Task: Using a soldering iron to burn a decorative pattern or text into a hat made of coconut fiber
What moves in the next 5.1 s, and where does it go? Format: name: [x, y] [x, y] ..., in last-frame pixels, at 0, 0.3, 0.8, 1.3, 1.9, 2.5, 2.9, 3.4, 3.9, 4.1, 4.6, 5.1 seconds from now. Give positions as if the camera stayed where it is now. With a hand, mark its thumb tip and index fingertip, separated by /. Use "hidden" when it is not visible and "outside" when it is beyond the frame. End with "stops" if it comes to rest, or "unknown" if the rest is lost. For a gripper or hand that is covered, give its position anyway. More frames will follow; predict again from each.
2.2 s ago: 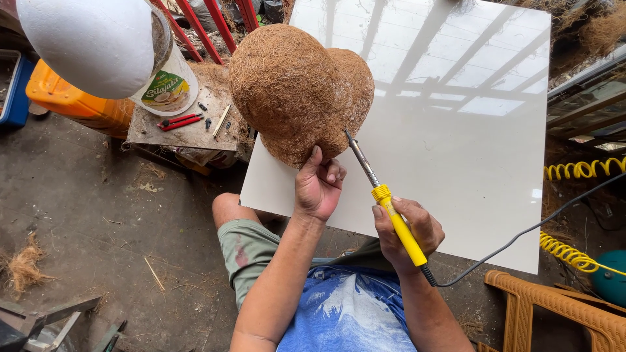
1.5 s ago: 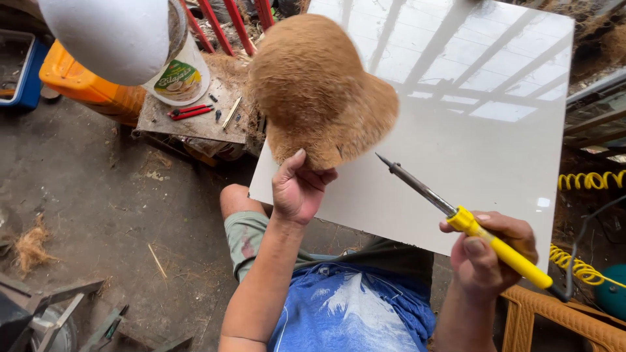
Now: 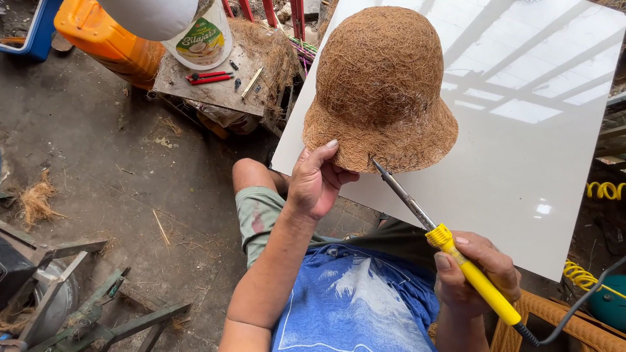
yellow soldering iron: [441, 239] [438, 238] [428, 238] [426, 235] [423, 231] stops
right hand: [443, 251]/[464, 246] [440, 251]/[460, 247] [429, 249]/[448, 249] [425, 245]/[443, 245] [419, 242]/[440, 241] stops

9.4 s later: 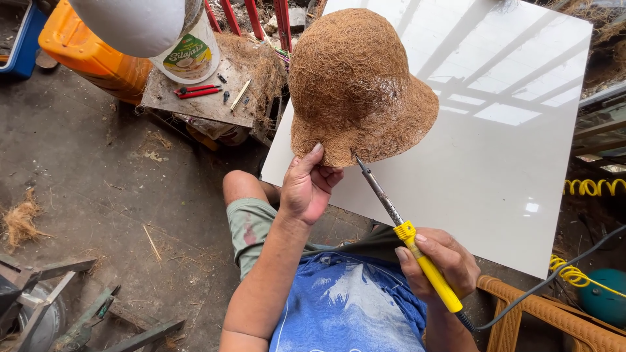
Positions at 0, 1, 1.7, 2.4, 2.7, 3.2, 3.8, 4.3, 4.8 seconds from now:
coconut fiber hat: [357, 88] [356, 88] [355, 88] [353, 86] [357, 91] [360, 94] [360, 94] [361, 100] [360, 112]
yellow soldering iron: [406, 233] [405, 233] [405, 233] [406, 233] [441, 244] [425, 241] [418, 240] [478, 225] [497, 213]
left hand: [319, 148]/[324, 146] [318, 148]/[323, 146] [318, 148]/[323, 145] [318, 148]/[323, 146] [318, 151]/[321, 143] [322, 152]/[326, 138] [322, 152]/[325, 137] [324, 158]/[320, 135] [327, 175]/[319, 148]
right hand: [402, 243]/[420, 242] [401, 244]/[419, 242] [402, 245]/[419, 242] [402, 245]/[420, 242] [443, 260]/[462, 253] [428, 256]/[445, 249] [417, 253]/[434, 248] [486, 250]/[500, 227] [511, 228]/[518, 207]

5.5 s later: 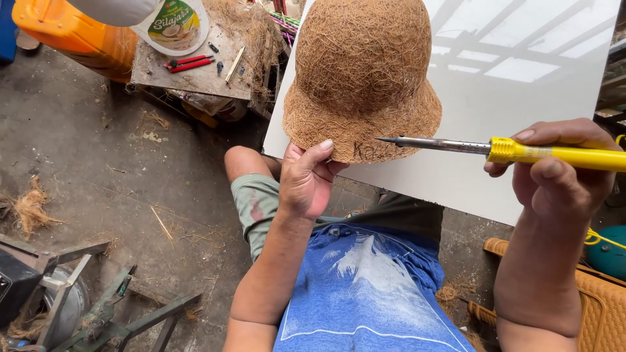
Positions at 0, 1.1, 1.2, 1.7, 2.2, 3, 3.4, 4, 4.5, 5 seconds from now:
coconut fiber hat: [362, 74] [349, 64] stops
yellow soldering iron: [504, 151] [491, 141] [488, 140] [475, 143] [470, 143] [464, 139] [462, 136] [457, 124] [454, 120] [453, 120]
left hand: [330, 144]/[322, 124] [320, 135]/[314, 107] [320, 134]/[316, 108] [320, 137]/[315, 111] [321, 137]/[314, 111] [321, 139]/[316, 114] [321, 138]/[313, 112] stops
right hand: [537, 163]/[529, 140] [513, 146]/[514, 129] [510, 149]/[512, 129] [490, 151]/[493, 127] [485, 152]/[488, 128] [478, 146]/[479, 123] [474, 143]/[477, 121] [469, 128]/[472, 106] [467, 124]/[470, 102] [465, 124]/[468, 102]

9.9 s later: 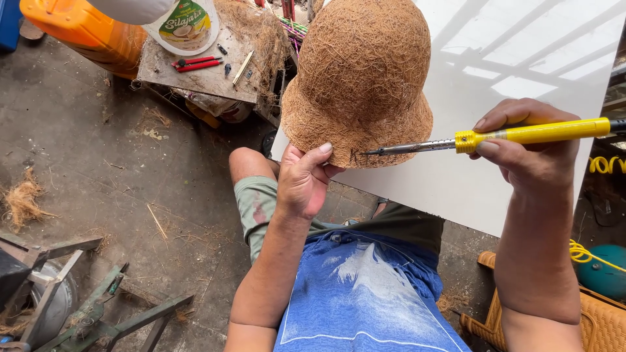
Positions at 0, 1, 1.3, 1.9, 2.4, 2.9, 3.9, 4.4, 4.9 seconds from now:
yellow soldering iron: [468, 142] [462, 157] [463, 159] [462, 161] [460, 162] [460, 163] [470, 168] [466, 168] [463, 167]
right hand: [481, 145]/[484, 126] [473, 162]/[480, 145] [474, 164]/[481, 149] [471, 166]/[480, 151] [471, 166]/[480, 151] [470, 167]/[479, 153] [485, 172]/[488, 158] [479, 172]/[486, 159] [474, 172]/[482, 158]

